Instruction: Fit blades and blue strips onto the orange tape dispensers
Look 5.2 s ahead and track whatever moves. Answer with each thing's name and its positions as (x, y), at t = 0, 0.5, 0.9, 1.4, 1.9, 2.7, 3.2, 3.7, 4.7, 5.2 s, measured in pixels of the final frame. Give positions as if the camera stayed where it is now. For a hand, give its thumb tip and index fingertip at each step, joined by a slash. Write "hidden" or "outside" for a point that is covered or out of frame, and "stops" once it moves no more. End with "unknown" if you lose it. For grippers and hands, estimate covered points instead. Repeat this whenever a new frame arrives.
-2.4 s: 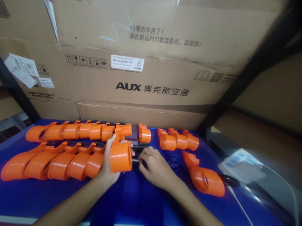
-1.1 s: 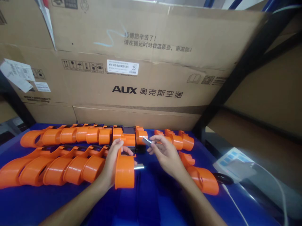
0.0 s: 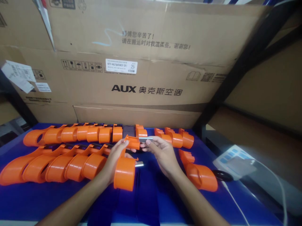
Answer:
orange tape dispenser: (126, 168) (127, 171) (125, 169) (126, 169) (126, 172) (132, 176) (118, 166) (121, 168) (134, 177) (132, 179)
metal blade: (146, 140) (148, 142) (146, 140) (146, 140) (144, 143) (137, 140) (126, 133) (128, 134) (135, 140) (137, 141)
black roller: hidden hidden hidden hidden hidden hidden hidden (135, 154) (140, 144) (137, 145)
left hand: (129, 139)/(129, 145) (131, 141)/(129, 144) (129, 140)/(127, 143) (129, 140)/(128, 142) (131, 142)/(131, 142) (136, 145)/(135, 140) (119, 136)/(117, 148) (123, 137)/(121, 149) (137, 149)/(137, 140) (138, 151)/(137, 142)
right hand: (146, 141)/(146, 140) (147, 140)/(147, 140) (147, 140)/(147, 139) (147, 140)/(146, 141) (146, 142)/(145, 144) (149, 144)/(140, 139) (140, 164)/(138, 163) (135, 158)/(131, 151) (145, 148)/(141, 141) (147, 144)/(143, 133)

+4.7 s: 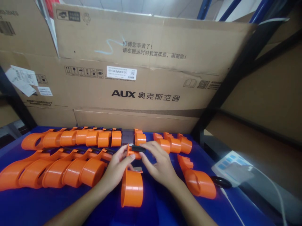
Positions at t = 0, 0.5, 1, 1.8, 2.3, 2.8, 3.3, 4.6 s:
black roller: (138, 149) (135, 150) (134, 149) (134, 150) (133, 149) (131, 149) stops
blue plastic end piece: hidden hidden hidden hidden hidden (143, 148) (140, 149) (138, 152)
right hand: (143, 153)/(139, 146) (146, 149)/(141, 137) (157, 159)/(157, 162) (156, 160)/(154, 158) (145, 152)/(143, 151) (143, 150)/(148, 142) (142, 150)/(144, 150) (139, 156)/(139, 160)

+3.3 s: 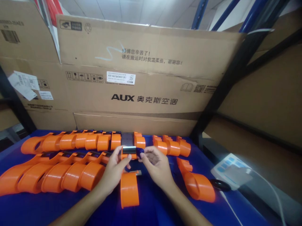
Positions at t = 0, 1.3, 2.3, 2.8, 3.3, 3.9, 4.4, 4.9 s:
orange tape dispenser: (129, 184) (130, 184) (128, 195) (125, 185) (124, 186) (127, 195) (128, 193) (130, 182)
blue plastic end piece: (140, 153) (137, 156) (135, 157) (126, 149) (126, 149) (131, 155) (131, 155) (125, 149)
blue plastic strip: hidden hidden hidden hidden hidden (156, 157) (147, 154) (136, 151)
left hand: (132, 154)/(130, 149) (132, 154)/(131, 148) (138, 159)/(141, 153) (125, 147)/(134, 153) (124, 147)/(134, 151) (131, 153)/(135, 151) (130, 153)/(133, 152) (124, 149)/(128, 147)
right hand: (141, 153)/(144, 153) (138, 159)/(139, 163) (138, 154)/(141, 153) (145, 161)/(148, 167) (153, 179)/(147, 175) (151, 157)/(153, 157) (147, 150)/(148, 150) (140, 154)/(136, 151)

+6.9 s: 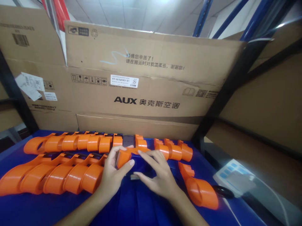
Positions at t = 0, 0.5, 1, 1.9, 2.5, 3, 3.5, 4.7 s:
orange tape dispenser: (130, 157) (134, 156) (143, 176) (161, 141) (152, 147) stops
orange tape dispenser: (141, 143) (141, 143) (141, 143) (141, 143) (141, 143) (141, 143) (139, 148) (132, 164)
blue plastic strip: (141, 162) (143, 160) (135, 155) (157, 130) hidden hidden hidden hidden
left hand: (132, 159)/(125, 149) (129, 160)/(125, 143) (128, 153)/(126, 145) (129, 153)/(131, 151) (131, 155)/(133, 157) (131, 155)/(133, 157) (128, 152)/(132, 156) (125, 148)/(131, 147)
right hand: (138, 170)/(140, 149) (142, 166)/(142, 147) (149, 163)/(140, 151) (162, 144)/(165, 135) (151, 147)/(153, 139) (142, 151)/(141, 137) (144, 155)/(140, 141) (136, 181)/(133, 160)

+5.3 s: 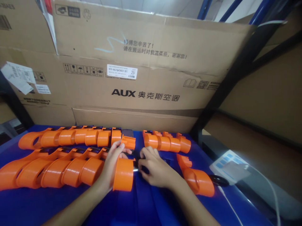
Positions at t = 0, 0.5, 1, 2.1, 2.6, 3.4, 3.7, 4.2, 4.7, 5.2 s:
orange tape dispenser: (124, 169) (122, 168) (125, 171) (127, 174) (126, 176) (133, 179) (133, 177) (131, 177) (129, 175) (128, 175)
metal blade: hidden (136, 168) (142, 146) (146, 144) (146, 145) (142, 144) (140, 141) (135, 141) (131, 139) (131, 138)
left hand: (125, 143)/(125, 146) (125, 141)/(123, 147) (125, 144)/(125, 146) (127, 145)/(128, 147) (128, 145)/(129, 147) (133, 149)/(135, 147) (130, 147)/(132, 147) (130, 147)/(132, 148) (128, 145)/(128, 150) (127, 144)/(127, 152)
right hand: (143, 169)/(142, 170) (141, 162)/(140, 164) (146, 147)/(145, 143) (150, 144)/(148, 142) (149, 144)/(148, 142) (146, 146)/(143, 142) (148, 145)/(146, 136) (145, 150)/(139, 145) (148, 153)/(144, 153) (142, 161)/(143, 160)

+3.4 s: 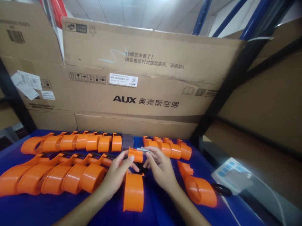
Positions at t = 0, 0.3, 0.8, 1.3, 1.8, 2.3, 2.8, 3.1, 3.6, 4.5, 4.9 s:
orange tape dispenser: (134, 186) (133, 184) (132, 184) (128, 181) (128, 182) (129, 182) (136, 188) (136, 190) (130, 187) stops
metal blade: (143, 150) (140, 147) (135, 147) (132, 145) (132, 144) (132, 146) (136, 149) (137, 150) (135, 148) stops
black roller: hidden hidden hidden (142, 166) (140, 165) (145, 151) (141, 153) (139, 154) (135, 152) stops
left hand: (133, 155)/(135, 153) (130, 153)/(132, 153) (131, 153)/(133, 153) (128, 151)/(128, 156) (128, 150)/(128, 158) (129, 152)/(129, 157) (134, 157)/(135, 153) (136, 159)/(136, 152) (132, 157)/(133, 156) stops
right hand: (147, 152)/(144, 148) (149, 151)/(147, 142) (146, 156)/(140, 151) (148, 159)/(144, 159) (143, 167)/(143, 167) (149, 154)/(147, 152) (147, 156)/(144, 150) (146, 157)/(143, 151) (153, 158)/(150, 160) (154, 171)/(147, 169) (155, 184)/(149, 176)

